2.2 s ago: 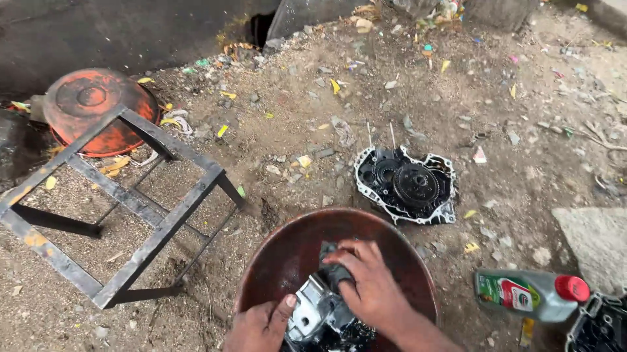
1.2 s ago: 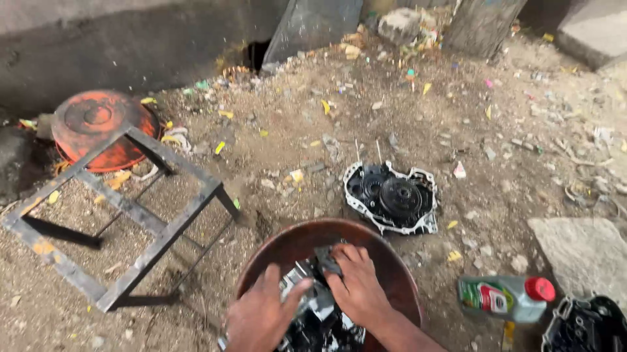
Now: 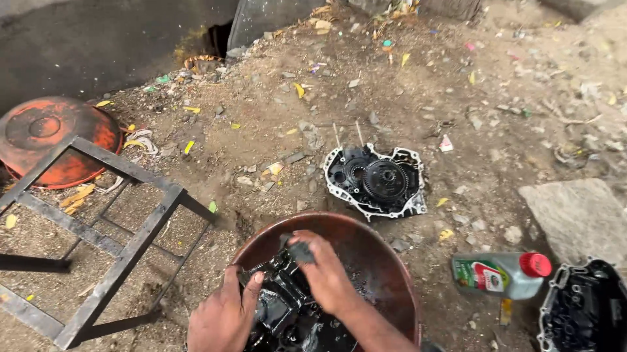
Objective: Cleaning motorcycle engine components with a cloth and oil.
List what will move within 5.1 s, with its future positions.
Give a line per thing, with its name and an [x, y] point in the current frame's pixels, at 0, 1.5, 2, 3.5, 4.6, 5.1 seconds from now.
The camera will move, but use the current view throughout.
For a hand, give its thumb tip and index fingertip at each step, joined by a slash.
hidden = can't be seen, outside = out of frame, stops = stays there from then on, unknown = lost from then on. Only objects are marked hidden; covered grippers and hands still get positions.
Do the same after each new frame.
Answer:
large engine crankcase half: [280, 308] [262, 317] [275, 312] [258, 307] [264, 313] [275, 310]
dark oily cloth: [299, 250] [272, 313] [251, 325] [288, 317] [310, 324] [307, 296]
left hand: [257, 275]/[236, 265] [256, 256]/[265, 263] [265, 253]/[268, 261] [238, 251]/[241, 263] [250, 262]/[229, 277] [257, 260]/[230, 275]
right hand: [306, 249]/[301, 236] [288, 341]/[280, 308] outside/[257, 343] [289, 351]/[292, 333] [320, 351]/[317, 337] [315, 304]/[313, 299]

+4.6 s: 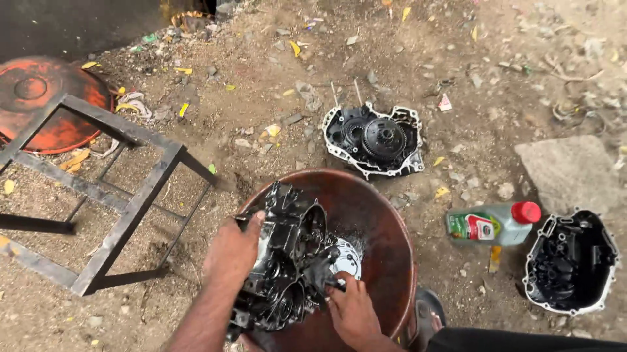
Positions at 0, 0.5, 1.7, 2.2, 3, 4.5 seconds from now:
dark oily cloth: [321, 274] [318, 249] [343, 254] [338, 227] [341, 226] [334, 267]
right hand: [332, 298]/[329, 286] [327, 256]/[324, 252] [352, 261]/[352, 259] [344, 234]/[339, 224] [366, 240]/[336, 225] [348, 291]/[324, 272]

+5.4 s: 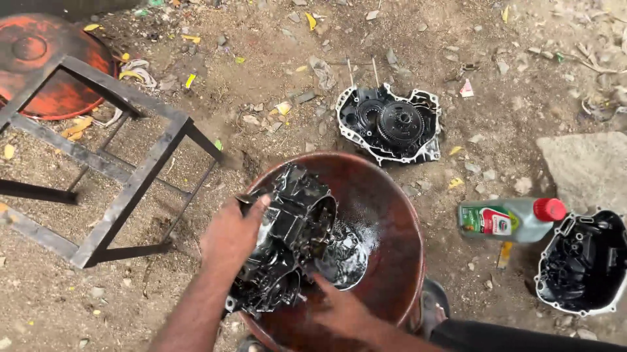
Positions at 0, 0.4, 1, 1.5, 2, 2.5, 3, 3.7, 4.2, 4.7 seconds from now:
large engine crankcase half: [282, 240] [288, 241] [284, 248] [284, 245] [283, 245] [273, 251] [280, 259] stops
dark oily cloth: [323, 276] [323, 271] [329, 274] [332, 275] [337, 241] [317, 251] [299, 284] [269, 296] [284, 284] [292, 304]
left hand: [266, 201]/[242, 218] [279, 201]/[250, 207] [272, 206]/[242, 217] [264, 205]/[240, 220] [258, 207]/[234, 228] [255, 205]/[227, 215] [233, 223]/[235, 247] [226, 218]/[231, 240] [233, 217]/[230, 235] [223, 225]/[236, 241]
right hand: [314, 313]/[315, 267] [313, 314]/[317, 268] [328, 316]/[318, 277] [334, 301]/[329, 270] [342, 263]/[339, 243] [320, 258]/[326, 243] [304, 306]/[307, 282] [283, 294]/[268, 283] [276, 293]/[266, 283] [301, 324]/[286, 315]

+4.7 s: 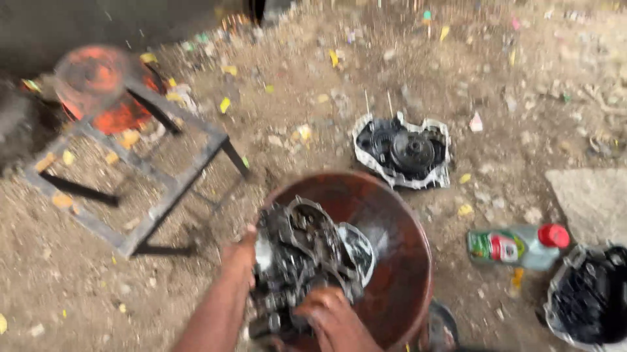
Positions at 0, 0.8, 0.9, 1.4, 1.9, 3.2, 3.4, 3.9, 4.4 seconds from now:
large engine crankcase half: [297, 264] [306, 263] [309, 268] [298, 266] [304, 274] [305, 266] [306, 264] [314, 259] [314, 253]
dark oily cloth: [312, 301] [285, 220] [296, 215] [285, 224] [294, 241] [328, 234] [320, 224] [328, 228] [360, 263]
left hand: [253, 229]/[262, 245] [276, 221]/[275, 232] [279, 223]/[272, 232] [269, 219]/[276, 229] [280, 216]/[292, 229] [279, 222]/[275, 239] [277, 223]/[275, 241] [281, 233]/[274, 239] [283, 228]/[269, 235]
right hand: [319, 319]/[306, 310] [296, 214]/[289, 207] [304, 212]/[295, 207] [300, 229]/[298, 224] [287, 273]/[285, 259] [326, 254]/[323, 242] [319, 241]/[321, 235] [333, 224]/[333, 207] [382, 247]/[383, 243]

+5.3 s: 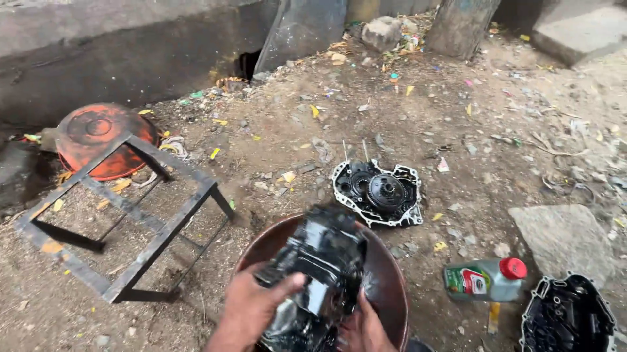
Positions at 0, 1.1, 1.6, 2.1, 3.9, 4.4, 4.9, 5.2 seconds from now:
large engine crankcase half: [313, 279] [320, 277] [192, 214] [130, 216] [119, 222] stops
dark oily cloth: hidden hidden hidden hidden hidden [342, 288] [349, 297] [352, 302]
round black clutch gear assembly: [386, 192] [386, 192] [386, 192] [386, 192] [379, 186] [375, 183] [277, 281] [302, 291]
left hand: [304, 285]/[289, 273] [280, 283]/[262, 284] [113, 229]/[108, 240] [36, 235]/[32, 254] [243, 288]/[243, 288] [286, 262]/[287, 261] [274, 311]/[293, 306] [285, 288]/[294, 292]

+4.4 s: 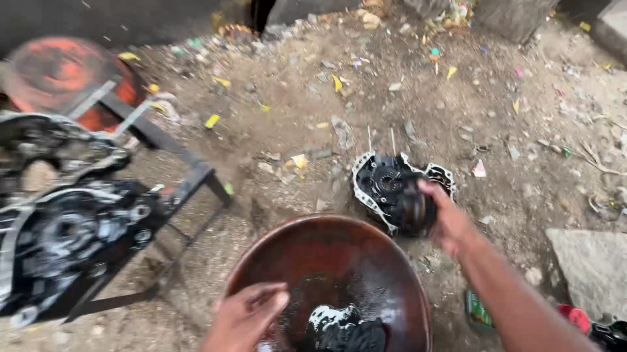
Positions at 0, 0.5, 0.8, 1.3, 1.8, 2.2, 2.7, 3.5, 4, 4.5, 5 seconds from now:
dark oily cloth: [353, 336] [355, 338] [356, 339] [336, 344] outside outside [307, 346] outside [305, 346] outside outside
round black clutch gear assembly: [415, 208] outside outside outside outside outside outside outside outside outside outside
left hand: [281, 298]/[281, 289] outside [277, 327]/[286, 324] [275, 345]/[265, 343] [277, 342]/[281, 341] [277, 341]/[284, 339] [284, 334]/[283, 335] [281, 323]/[290, 324] [284, 323]/[293, 328] [286, 321]/[291, 328] [292, 318]/[291, 323]
right hand: [420, 187]/[406, 186] [292, 305]/[267, 334] [349, 324]/[354, 322] outside/[333, 348] outside/[318, 347] outside [309, 342]/[315, 330] outside [317, 335]/[319, 347] outside outside

